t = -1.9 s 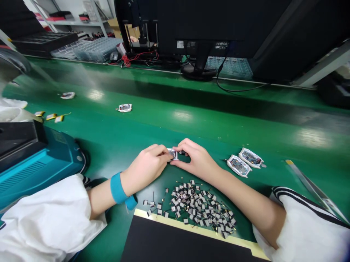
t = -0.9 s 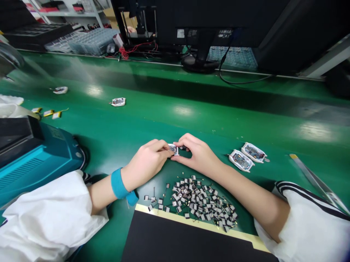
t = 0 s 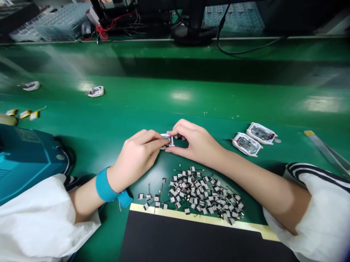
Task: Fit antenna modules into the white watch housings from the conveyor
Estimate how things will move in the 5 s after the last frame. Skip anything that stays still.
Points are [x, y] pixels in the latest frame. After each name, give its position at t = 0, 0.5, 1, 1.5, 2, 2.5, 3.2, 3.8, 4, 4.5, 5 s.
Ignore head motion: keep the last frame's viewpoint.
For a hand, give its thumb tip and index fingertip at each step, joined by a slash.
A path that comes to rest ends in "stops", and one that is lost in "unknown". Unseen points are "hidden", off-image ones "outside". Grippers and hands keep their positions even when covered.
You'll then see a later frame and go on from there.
white watch housing: [167, 141] [167, 141] [166, 139] [165, 140] [161, 144] [157, 143] [157, 142] [152, 145] [154, 142] [151, 147] [154, 147]
thin black pry tool: hidden hidden hidden [178, 132] [181, 135] [172, 138] [173, 136] [183, 138] hidden hidden hidden
left hand: [163, 145]/[170, 142] [162, 146]/[169, 144] [162, 146]/[170, 144] [163, 145]/[171, 145] [160, 145]/[169, 146] [161, 145]/[168, 146] [159, 146]/[168, 147] [148, 151]/[149, 118] [162, 148]/[161, 115] [164, 154]/[159, 120] [165, 153]/[159, 122]
right hand: [167, 149]/[168, 137] [167, 149]/[168, 137] [167, 150]/[168, 138] [173, 138]/[166, 132] [174, 140]/[177, 135] [166, 140]/[172, 143] [163, 137]/[175, 143] [172, 139]/[169, 139] [163, 142]/[161, 137] [163, 144]/[164, 144] [168, 141]/[157, 139]

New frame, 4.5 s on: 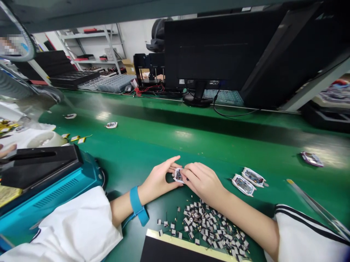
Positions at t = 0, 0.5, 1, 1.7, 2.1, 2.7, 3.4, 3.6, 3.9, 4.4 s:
white watch housing: [179, 175] [183, 176] [181, 176] [179, 175] [178, 177] [176, 177] [152, 135] stops
white watch housing: [243, 185] [243, 185] [243, 185] [243, 185] [243, 185] [242, 185] [240, 184] [212, 181] [177, 174] [181, 182]
left hand: [182, 184]/[181, 157] [183, 183]/[180, 159] [184, 185]/[181, 161] [182, 184]/[178, 162] [182, 184]/[178, 161] [183, 185]/[180, 163] [171, 176]/[180, 179] [173, 218]/[188, 226] [174, 207]/[179, 211] [160, 173]/[160, 175]
right hand: [183, 175]/[183, 175] [187, 173]/[179, 171] [181, 170]/[182, 173] [182, 174]/[179, 174] [179, 172]/[181, 174] [177, 173]/[176, 173] [243, 192]/[233, 182] [215, 186]/[207, 180] [177, 185]/[174, 170] [167, 175]/[179, 170]

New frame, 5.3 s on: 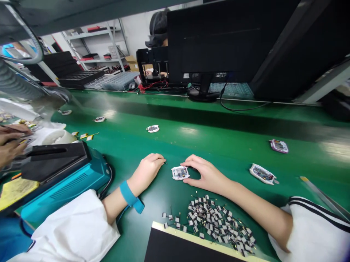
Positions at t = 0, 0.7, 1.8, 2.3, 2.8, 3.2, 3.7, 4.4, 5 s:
white watch housing: [180, 173] [183, 171] [185, 171] stops
small antenna module: [165, 163] hidden hidden hidden hidden hidden [185, 169] stops
left hand: [163, 163]/[167, 162] [181, 177]/[184, 175] [183, 177]/[185, 175] stops
right hand: [185, 182]/[180, 167] [184, 179]/[181, 167] [184, 179]/[182, 168] [185, 179]/[183, 169] [185, 179]/[183, 169] [185, 178]/[184, 169] [195, 165]/[188, 166] [194, 172]/[201, 173] [193, 173]/[199, 173]

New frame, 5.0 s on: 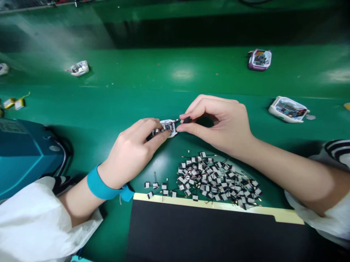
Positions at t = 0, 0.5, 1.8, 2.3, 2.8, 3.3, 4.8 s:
thin black pry tool: [186, 120] [186, 121] [174, 128] [172, 126] [177, 120] [191, 110] [176, 128]
left hand: [165, 138]/[171, 133] [164, 139]/[172, 133] [165, 136]/[165, 138] [162, 137]/[167, 136] [164, 137]/[169, 134] [165, 137]/[171, 133] [167, 135]/[167, 136]
right hand: [178, 129]/[189, 127] [178, 128]/[190, 129] [167, 135]/[179, 138] [165, 128]/[183, 135] [167, 121]/[187, 127] [189, 105]/[198, 111] [166, 133]/[179, 136]

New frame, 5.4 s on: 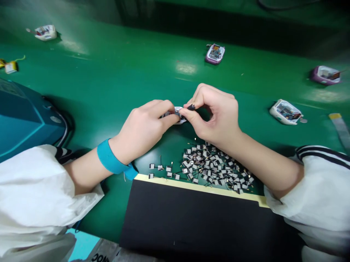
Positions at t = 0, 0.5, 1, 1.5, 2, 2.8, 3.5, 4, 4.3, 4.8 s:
thin black pry tool: [190, 108] [208, 94] [207, 97] [209, 98] hidden hidden hidden hidden hidden hidden
right hand: [179, 110]/[196, 117] [210, 86]/[214, 96] [203, 93]/[222, 104] [193, 102]/[196, 106] [181, 124]/[181, 114] [180, 124]/[185, 115] stops

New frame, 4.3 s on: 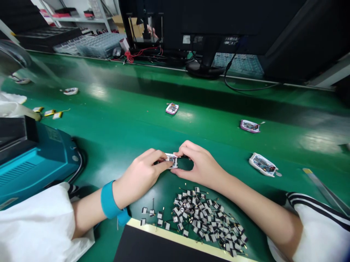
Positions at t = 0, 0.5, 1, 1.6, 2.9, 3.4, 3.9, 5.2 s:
thin black pry tool: hidden hidden hidden hidden [181, 158] [179, 161] [177, 162] [191, 153]
right hand: [174, 169]/[177, 161] [174, 169]/[178, 161] [174, 169]/[177, 161] [174, 169]/[177, 161] [176, 160]/[178, 162] [175, 165]/[177, 166] [171, 164]/[177, 169] [190, 149]/[199, 155]

